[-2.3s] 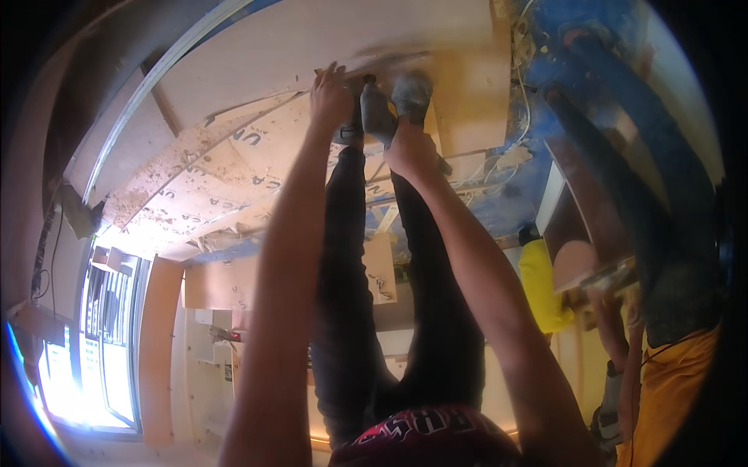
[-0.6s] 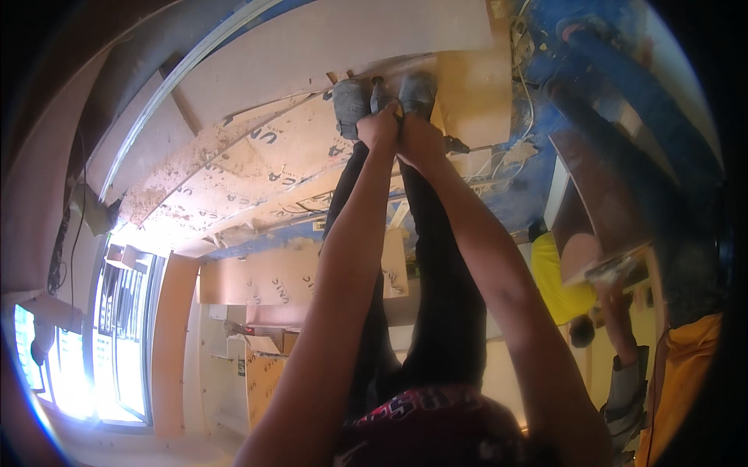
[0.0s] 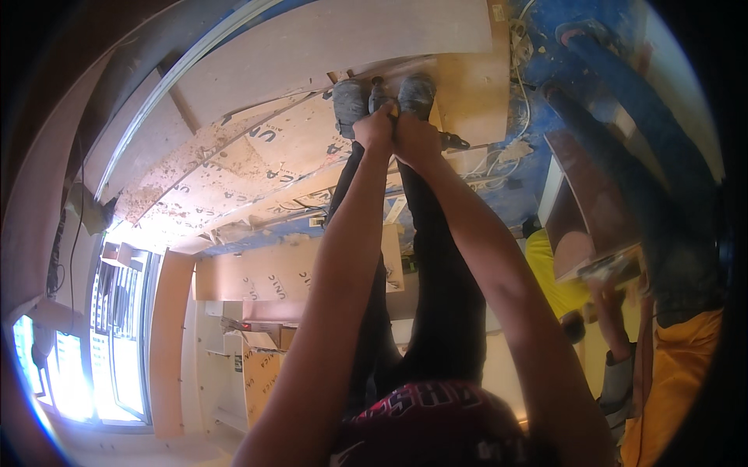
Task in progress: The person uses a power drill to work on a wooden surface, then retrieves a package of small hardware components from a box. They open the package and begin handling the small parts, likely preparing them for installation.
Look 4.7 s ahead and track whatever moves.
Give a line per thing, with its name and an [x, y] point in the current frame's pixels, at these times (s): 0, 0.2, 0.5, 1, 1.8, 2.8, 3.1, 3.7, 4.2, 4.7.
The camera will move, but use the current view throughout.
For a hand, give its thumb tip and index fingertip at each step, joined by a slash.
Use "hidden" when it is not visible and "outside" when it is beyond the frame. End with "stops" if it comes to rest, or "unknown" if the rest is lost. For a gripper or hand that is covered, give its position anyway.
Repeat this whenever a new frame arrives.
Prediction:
left hand: [389, 104]/[383, 119] [390, 105]/[385, 118] [386, 103]/[378, 117] [381, 107]/[372, 116] [378, 104]/[375, 116] [373, 109]/[372, 117] [382, 106]/[376, 118] [372, 107]/[370, 114] [376, 107]/[370, 117] [395, 108]/[384, 121]
right hand: [395, 134]/[405, 129] [394, 138]/[407, 131] [389, 133]/[401, 129] [390, 135]/[397, 131] [386, 135]/[393, 130] [382, 142]/[390, 135] [390, 137]/[399, 132] [382, 138]/[390, 133] [386, 136]/[393, 130] [401, 138]/[411, 126]

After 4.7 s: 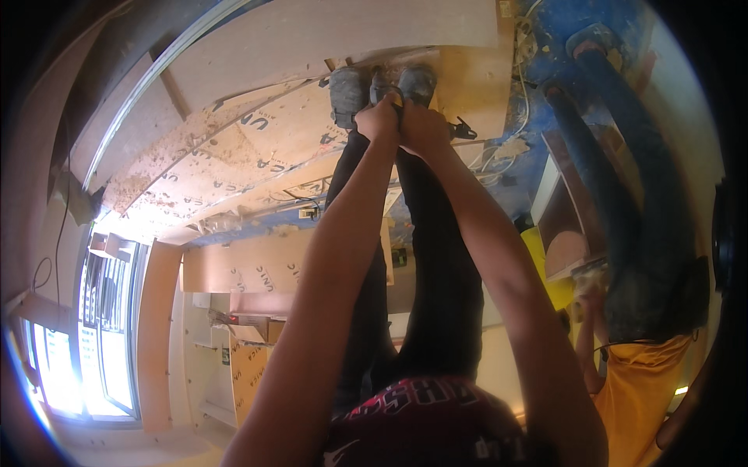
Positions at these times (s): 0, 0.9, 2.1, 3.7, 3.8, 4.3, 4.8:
left hand: [395, 96]/[382, 109] [402, 98]/[389, 108] [374, 91]/[373, 102] [380, 96]/[375, 107] stops
right hand: [399, 127]/[411, 116] [402, 135]/[416, 117] [386, 123]/[394, 118] [391, 128]/[400, 120] [390, 126]/[398, 118] [400, 133]/[404, 120] [401, 134]/[405, 121]

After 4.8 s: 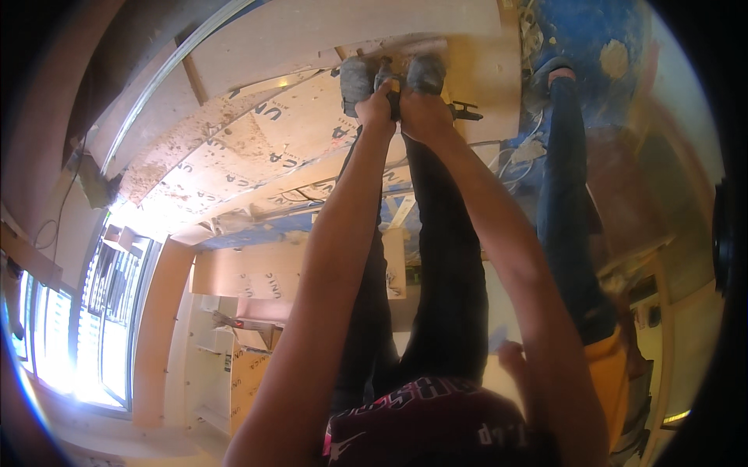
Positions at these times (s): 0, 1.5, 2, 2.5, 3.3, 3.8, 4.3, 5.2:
gray corded power drill: [388, 83] [418, 102] [462, 89] [439, 94] [403, 95] [403, 93] [390, 81] [389, 78]
small plywood piece with a hole: [397, 53] [274, 91] [262, 96] stops
left hand: [388, 79]/[387, 90] [275, 126]/[260, 103] [389, 75]/[391, 48] [389, 76]/[381, 50] [381, 79]/[404, 84] [383, 75]/[401, 80] [403, 77]/[394, 86] [398, 73]/[395, 82]
right hand: [409, 117]/[412, 104] [438, 127]/[441, 105] [465, 126]/[472, 103] [448, 126]/[453, 101] [419, 119]/[422, 95] [419, 116]/[424, 98] [404, 113]/[413, 100] [409, 105]/[411, 96]

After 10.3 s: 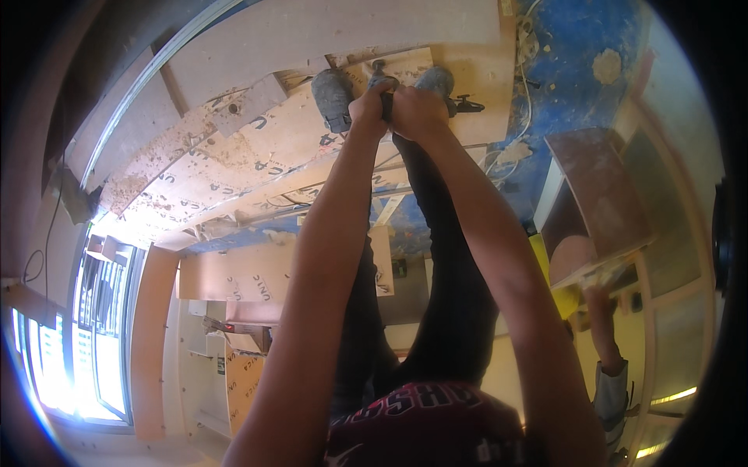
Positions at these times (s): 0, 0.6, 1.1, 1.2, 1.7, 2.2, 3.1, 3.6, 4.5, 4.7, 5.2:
left hand: [388, 82]/[387, 88] [402, 89]/[398, 96] [392, 93]/[392, 99] [388, 93]/[390, 97] [383, 85]/[385, 89] [395, 80]/[392, 86] [400, 93]/[395, 100] [385, 83]/[389, 88] [400, 88]/[395, 99] [391, 91]/[391, 94] [382, 83]/[388, 86]
right hand: [397, 116]/[404, 108] [414, 121]/[419, 110] [407, 124]/[410, 115] [403, 124]/[406, 115] [395, 114]/[399, 112] [407, 113]/[411, 104] [411, 125]/[415, 114] [404, 114]/[404, 108] [413, 123]/[416, 114] [407, 119]/[409, 114] [402, 109]/[403, 108]

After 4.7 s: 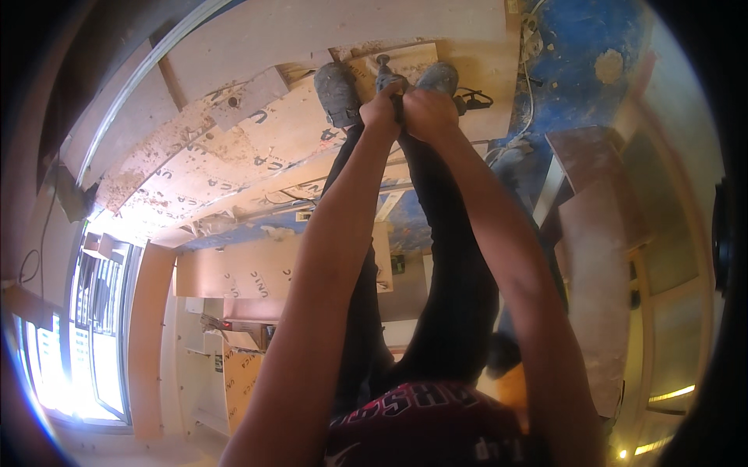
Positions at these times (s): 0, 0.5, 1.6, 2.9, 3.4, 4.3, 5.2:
left hand: [394, 85]/[394, 88] [386, 77]/[391, 79] [403, 82]/[400, 91] [400, 71]/[400, 79] [404, 76]/[400, 84] [403, 78]/[399, 88] [395, 79]/[399, 79]
right hand: [411, 113]/[413, 108] [406, 104]/[407, 102] [420, 116]/[421, 106] [423, 103]/[424, 95] [426, 109]/[427, 102] [422, 110]/[422, 101] [421, 107]/[420, 100]

